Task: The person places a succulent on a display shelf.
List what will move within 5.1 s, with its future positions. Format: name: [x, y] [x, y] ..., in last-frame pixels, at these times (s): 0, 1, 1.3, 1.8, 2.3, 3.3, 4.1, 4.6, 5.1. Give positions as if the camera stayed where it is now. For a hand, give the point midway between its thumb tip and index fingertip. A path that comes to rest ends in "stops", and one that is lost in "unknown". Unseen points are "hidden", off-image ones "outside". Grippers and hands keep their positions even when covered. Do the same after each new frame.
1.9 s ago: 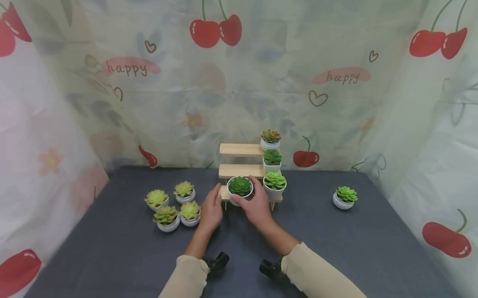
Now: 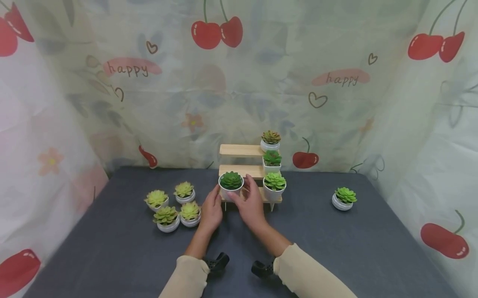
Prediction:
bright green succulent in small ribbed white pot: [344, 199] [344, 199] [344, 199] [344, 199] [344, 199] [345, 198] [345, 197] [340, 200] [329, 207]
right hand: [238, 181] [275, 199] [301, 195] [338, 186] [349, 188] [344, 198] [344, 198] [339, 201] [328, 206]

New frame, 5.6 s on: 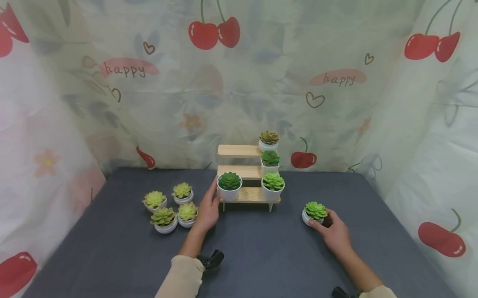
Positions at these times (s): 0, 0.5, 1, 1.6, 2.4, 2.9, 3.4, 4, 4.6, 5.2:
bright green succulent in small ribbed white pot: [314, 214] [296, 217] [279, 218] [260, 214] [250, 202] [251, 199] [251, 197] [252, 195] stops
right hand: [312, 212] [294, 214] [278, 216] [259, 212] [250, 200] [250, 197] [252, 196] [252, 195] [253, 195] [253, 201]

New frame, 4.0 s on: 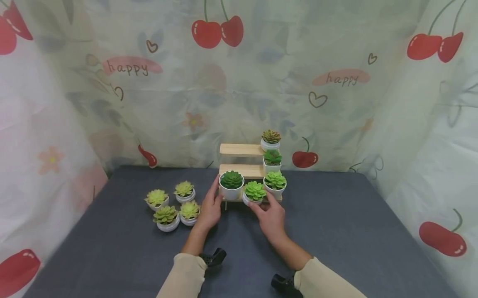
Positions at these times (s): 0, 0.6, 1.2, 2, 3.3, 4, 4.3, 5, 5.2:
right hand: [254, 194] [255, 194] [255, 200] [249, 198] [275, 193] [289, 174] [286, 177] [276, 184] [276, 184]

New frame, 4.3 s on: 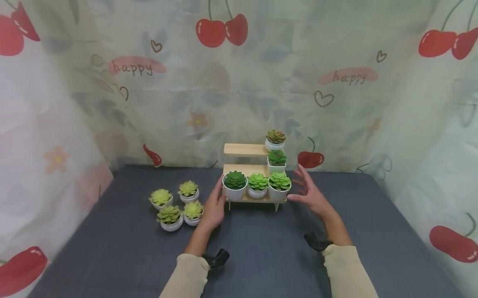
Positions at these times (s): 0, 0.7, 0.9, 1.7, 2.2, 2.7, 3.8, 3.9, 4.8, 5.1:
right hand: [290, 178] [280, 185] stops

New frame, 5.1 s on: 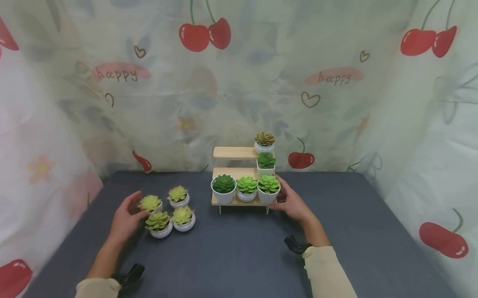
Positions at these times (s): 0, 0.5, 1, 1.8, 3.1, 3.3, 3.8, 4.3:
pale yellow-green succulent in square white pot: [151, 205] [151, 205] [151, 204] [151, 201] [147, 199] [144, 196] [153, 175] [179, 167]
left hand: [148, 198] [150, 203] [150, 201] [149, 199] [144, 197] [142, 193] [150, 173] [174, 166]

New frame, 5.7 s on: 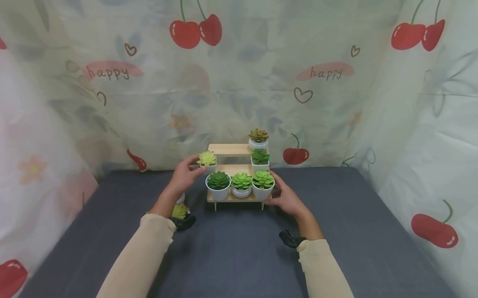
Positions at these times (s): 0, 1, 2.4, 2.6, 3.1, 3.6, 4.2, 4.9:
pale yellow-green succulent in square white pot: [208, 161] [218, 160] [239, 162] stops
left hand: [205, 161] [214, 161] [234, 161] [231, 160] [217, 168] [202, 180] [168, 197] [148, 209]

